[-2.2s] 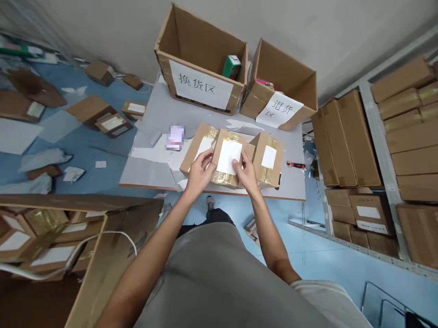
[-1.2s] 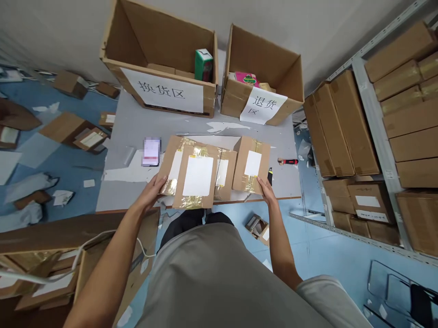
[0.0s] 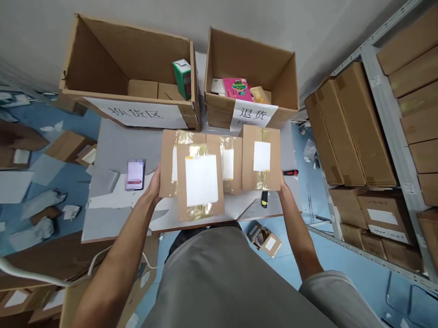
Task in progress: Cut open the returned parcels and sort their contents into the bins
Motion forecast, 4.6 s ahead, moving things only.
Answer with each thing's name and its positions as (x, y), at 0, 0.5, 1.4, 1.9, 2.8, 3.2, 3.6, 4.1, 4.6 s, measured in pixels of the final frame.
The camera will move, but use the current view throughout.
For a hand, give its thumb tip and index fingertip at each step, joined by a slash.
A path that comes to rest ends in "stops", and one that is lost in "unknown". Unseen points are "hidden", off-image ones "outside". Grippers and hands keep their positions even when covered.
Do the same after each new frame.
small taped cardboard parcel: (201, 181) (214, 145) (198, 195) (193, 213) (195, 210) (200, 206) (198, 201) (200, 208) (214, 209)
row of three taped cardboard parcels: (227, 163) (237, 147) (234, 149) stops

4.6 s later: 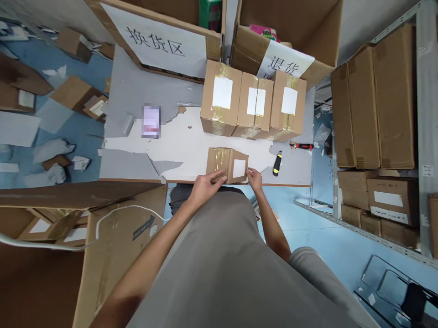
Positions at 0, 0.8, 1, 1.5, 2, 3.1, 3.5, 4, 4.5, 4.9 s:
small taped cardboard parcel: (227, 166) (193, 160) (199, 160) (211, 157) (213, 151) (211, 153) (215, 151) (222, 162) stops
black and yellow utility knife: (277, 163) (277, 163) (277, 163) (277, 163) (277, 163) (276, 163) (251, 159) (250, 156) (214, 165) (213, 165)
left hand: (224, 178)/(223, 170) (174, 167)/(171, 167) (181, 169)/(176, 166) (197, 153)/(192, 150) (195, 156)/(188, 155) (208, 124)/(195, 119) (200, 148)/(196, 145) (205, 167)/(199, 158) (206, 168)/(203, 162) (206, 168)/(203, 161)
right hand: (245, 170)/(245, 168) (181, 188)/(179, 177) (206, 173)/(205, 164) (229, 152)/(230, 154) (235, 160)/(235, 160) (275, 155)/(281, 154) (248, 155)/(247, 156) (244, 159)/(242, 152) (216, 168)/(209, 163) (219, 166)/(208, 161)

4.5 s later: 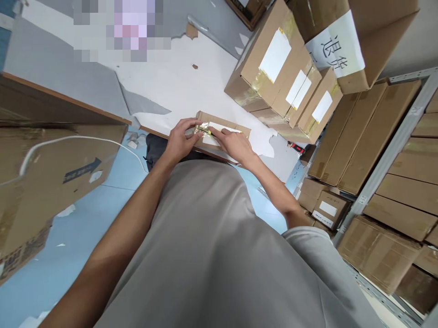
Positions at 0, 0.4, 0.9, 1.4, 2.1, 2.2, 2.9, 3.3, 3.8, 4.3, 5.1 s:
small taped cardboard parcel: (222, 137) (222, 137) (221, 134) (221, 134) (207, 135) (203, 133) (225, 136) stops
black and yellow utility knife: (211, 133) (209, 133) (210, 130) (260, 144) (237, 152) (243, 150) (244, 139) (239, 142) (215, 144) (211, 139) (210, 148)
left hand: (204, 134)/(201, 124) (204, 134)/(201, 124) (203, 131)/(200, 122) (203, 132)/(200, 122) (185, 126)/(180, 116) (178, 123)/(174, 114) (207, 122)/(205, 120) (220, 125)/(215, 118) (219, 125)/(216, 120) (215, 122)/(216, 118) (214, 125)/(213, 123)
right hand: (215, 138)/(207, 128) (219, 138)/(207, 126) (220, 132)/(210, 128) (259, 146)/(252, 145) (240, 151)/(233, 144) (241, 149)/(237, 142) (245, 144)/(244, 133) (238, 145)/(237, 135) (215, 148)/(215, 138) (213, 144)/(212, 140) (216, 158)/(212, 152)

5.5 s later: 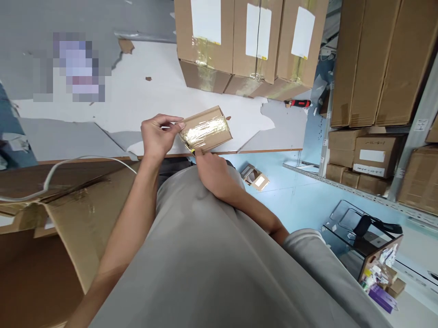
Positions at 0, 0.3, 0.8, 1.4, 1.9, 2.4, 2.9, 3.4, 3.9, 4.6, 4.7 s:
small taped cardboard parcel: (206, 131) (206, 131) (206, 129) (192, 127) (186, 125) (188, 127) (188, 127) (178, 137) (180, 131) (208, 134) (208, 134)
black and yellow utility knife: (194, 151) (195, 153) (209, 147) (226, 138) (218, 130) (219, 135) (216, 128) (228, 122) (223, 131) (195, 140) (194, 139)
left hand: (184, 123)/(181, 123) (185, 123)/(182, 123) (182, 121)/(182, 121) (187, 120)/(184, 114) (214, 129)/(213, 112) (214, 131)/(215, 114) (211, 131)/(212, 114) (193, 141)/(194, 126) (169, 142)/(155, 128) (189, 141)/(184, 134) (189, 140)/(184, 134)

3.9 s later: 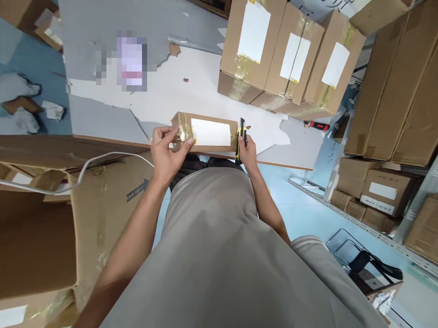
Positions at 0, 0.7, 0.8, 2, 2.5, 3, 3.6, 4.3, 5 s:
small taped cardboard parcel: (205, 133) (228, 140) (228, 140) (227, 138) (210, 138) (230, 134) stops
black and yellow utility knife: (242, 139) (211, 145) (210, 144) (263, 147) (247, 148) (250, 136) (222, 146) (216, 158) (258, 143)
left hand: (193, 141)/(184, 126) (210, 142)/(206, 135) (210, 142)/(206, 135) (208, 139)/(206, 132) (183, 138)/(178, 131) (209, 129)/(207, 128) (216, 126)/(212, 122) (213, 125)/(211, 123) (233, 129)/(234, 128)
right hand: (239, 134)/(237, 140) (223, 147)/(218, 139) (223, 145)/(218, 139) (271, 146)/(263, 143) (246, 138)/(241, 139) (250, 138)/(246, 129) (221, 148)/(221, 141) (219, 163)/(219, 161) (250, 145)/(249, 141)

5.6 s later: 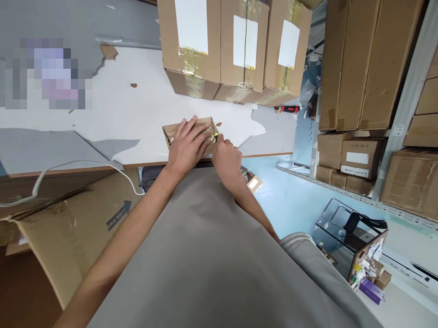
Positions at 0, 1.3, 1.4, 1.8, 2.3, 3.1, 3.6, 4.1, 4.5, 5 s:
small taped cardboard parcel: (190, 138) (195, 141) (194, 140) (189, 142) (168, 149) (185, 130) (186, 131) (186, 135) (185, 131) (183, 131)
black and yellow utility knife: (217, 137) (223, 152) (222, 148) (244, 142) (240, 137) stops
left hand: (212, 141)/(215, 136) (213, 144)/(218, 140) (213, 144)/(217, 140) (203, 146)/(206, 133) (160, 160)/(163, 145) (161, 147)/(162, 150) (173, 155)/(177, 136) (181, 149)/(185, 141) (176, 140)/(169, 127) (187, 141)/(189, 143)
right hand: (222, 147)/(219, 141) (224, 160)/(224, 147) (226, 156)/(225, 145) (239, 142)/(241, 134) unknown

